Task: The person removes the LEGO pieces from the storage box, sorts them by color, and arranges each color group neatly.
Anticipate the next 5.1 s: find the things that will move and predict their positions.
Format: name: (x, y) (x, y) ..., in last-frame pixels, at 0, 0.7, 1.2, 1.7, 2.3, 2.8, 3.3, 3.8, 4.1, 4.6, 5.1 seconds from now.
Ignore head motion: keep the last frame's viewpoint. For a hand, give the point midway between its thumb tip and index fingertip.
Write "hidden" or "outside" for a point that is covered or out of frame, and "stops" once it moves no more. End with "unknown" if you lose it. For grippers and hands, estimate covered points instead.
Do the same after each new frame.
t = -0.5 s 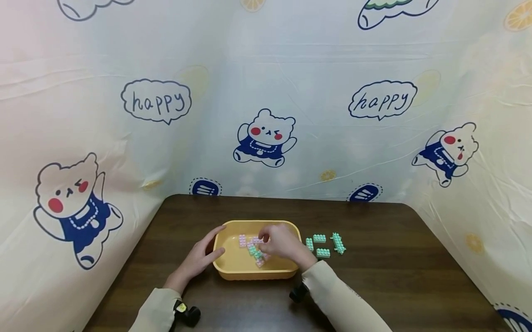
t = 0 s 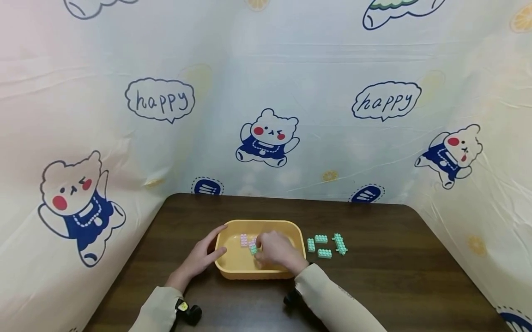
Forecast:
small green square brick: (257, 255) (258, 253) (258, 253) (258, 250) (279, 236) (310, 234) (328, 245) (333, 254) (335, 256) (334, 259) (335, 261)
right hand: (250, 255) (254, 260) (254, 260) (253, 257) (268, 238) (298, 235) (318, 246) (324, 255) (325, 258) stops

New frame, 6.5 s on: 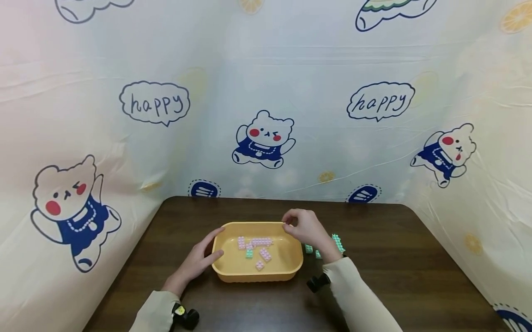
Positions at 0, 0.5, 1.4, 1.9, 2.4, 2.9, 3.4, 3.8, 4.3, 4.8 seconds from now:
small green square brick: (249, 254) (249, 254) (249, 254) (248, 254) (248, 254) (249, 248) (266, 231) (292, 224) (321, 226) (340, 232)
right hand: (276, 226) (246, 228) (237, 245) (242, 254) (242, 255) (241, 249) (258, 231) (283, 225) (313, 226) (333, 232)

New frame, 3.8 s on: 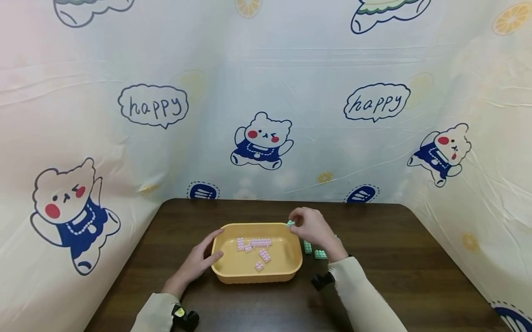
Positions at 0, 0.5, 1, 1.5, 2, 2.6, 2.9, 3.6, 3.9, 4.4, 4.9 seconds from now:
small green square brick: (291, 224) (320, 226) (339, 232) (345, 237) stops
right hand: (282, 225) (312, 226) (331, 232) (338, 237) (340, 241) (341, 242) (338, 231) (284, 219) (272, 226) (257, 242) (255, 255)

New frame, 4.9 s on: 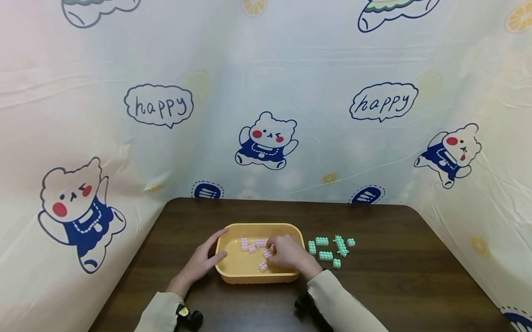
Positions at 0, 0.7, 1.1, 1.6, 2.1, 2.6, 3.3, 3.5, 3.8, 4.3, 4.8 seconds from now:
pink rectangular brick: (269, 255) (269, 251) (277, 242) (294, 242) (315, 254) (320, 266) (319, 274) stops
right hand: (259, 255) (259, 252) (267, 244) (284, 245) (307, 254) (313, 268) (311, 275) (311, 276) (311, 276) (311, 275) (291, 253)

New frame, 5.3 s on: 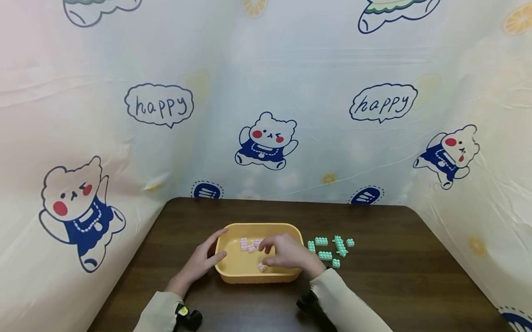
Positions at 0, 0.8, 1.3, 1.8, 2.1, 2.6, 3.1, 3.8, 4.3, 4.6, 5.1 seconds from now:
small pink square brick: (262, 267) (262, 267) (262, 267) (262, 263) (264, 256) (273, 246) (288, 239) (318, 243) (334, 263) (333, 272) (333, 276)
right hand: (254, 258) (253, 270) (253, 271) (254, 266) (256, 258) (264, 248) (280, 242) (308, 246) (326, 264) (326, 273) (325, 277)

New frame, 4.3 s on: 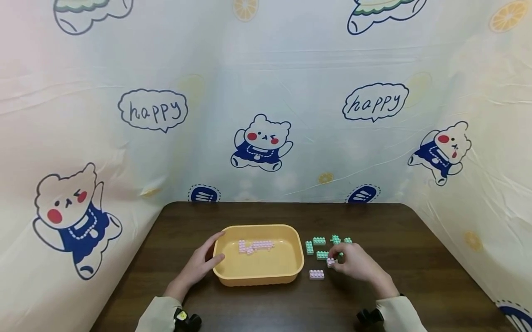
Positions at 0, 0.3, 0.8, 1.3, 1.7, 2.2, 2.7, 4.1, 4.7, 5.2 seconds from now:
small pink square brick: (331, 262) (331, 271) (330, 275) (331, 275) (331, 275) (331, 275) hidden hidden hidden hidden
right hand: (323, 263) (323, 272) (322, 277) (323, 277) (328, 263) (307, 236) (264, 232) (239, 249) (240, 253) (239, 254)

